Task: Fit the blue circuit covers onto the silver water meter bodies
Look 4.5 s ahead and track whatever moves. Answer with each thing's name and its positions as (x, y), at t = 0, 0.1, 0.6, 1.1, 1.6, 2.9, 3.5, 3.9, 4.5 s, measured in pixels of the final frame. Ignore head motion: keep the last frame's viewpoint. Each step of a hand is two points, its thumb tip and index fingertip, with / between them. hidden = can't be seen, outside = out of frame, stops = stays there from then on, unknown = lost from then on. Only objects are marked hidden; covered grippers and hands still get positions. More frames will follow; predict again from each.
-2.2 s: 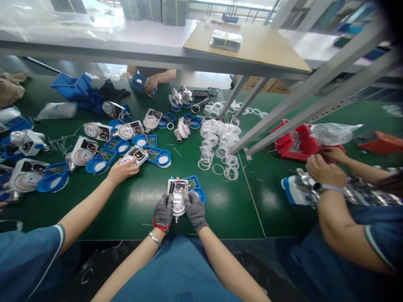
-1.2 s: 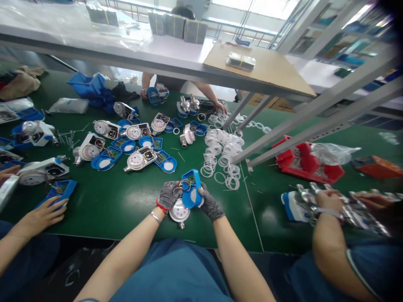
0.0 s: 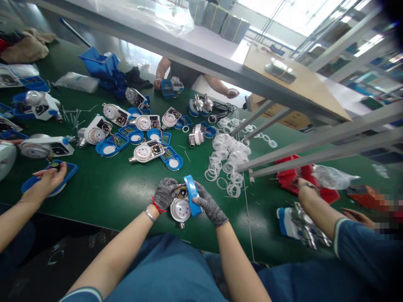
blue circuit cover: (192, 195) (192, 195) (195, 195) (195, 195) (192, 196) (180, 196) (180, 197) (178, 195) (187, 195)
left hand: (180, 190)/(179, 187) (179, 190)/(180, 187) (178, 195)/(185, 192) (182, 193)/(186, 188) (181, 191)/(182, 185) (176, 193)/(176, 187) (172, 192)/(172, 189) unknown
right hand: (195, 199)/(193, 182) (194, 199)/(193, 182) (198, 197)/(195, 182) (198, 198)/(194, 182) (194, 199)/(193, 182) (176, 208)/(186, 188) (174, 208)/(184, 189) (172, 208)/(180, 190) (197, 182)/(190, 182)

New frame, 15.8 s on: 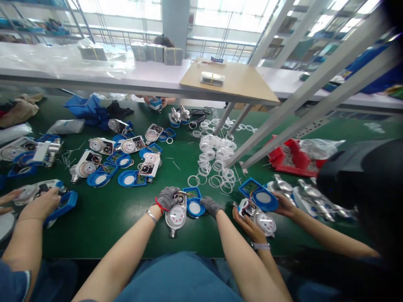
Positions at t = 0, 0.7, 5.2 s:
blue circuit cover: (194, 203) (183, 201) hidden
right hand: (199, 197)/(201, 200) (186, 198)/(184, 189) unknown

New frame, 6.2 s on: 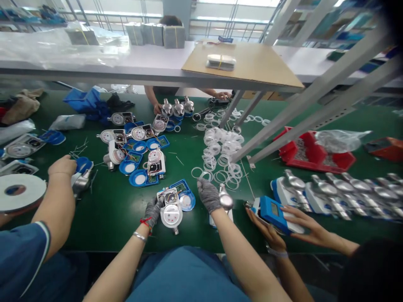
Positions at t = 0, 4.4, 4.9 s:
white plastic ring: (206, 177) (189, 182) (190, 182)
left hand: (158, 192)/(156, 191) (196, 183)/(191, 179) (175, 191)/(165, 191)
right hand: (195, 184)/(196, 183) (256, 193)/(249, 195) (212, 181)/(212, 183)

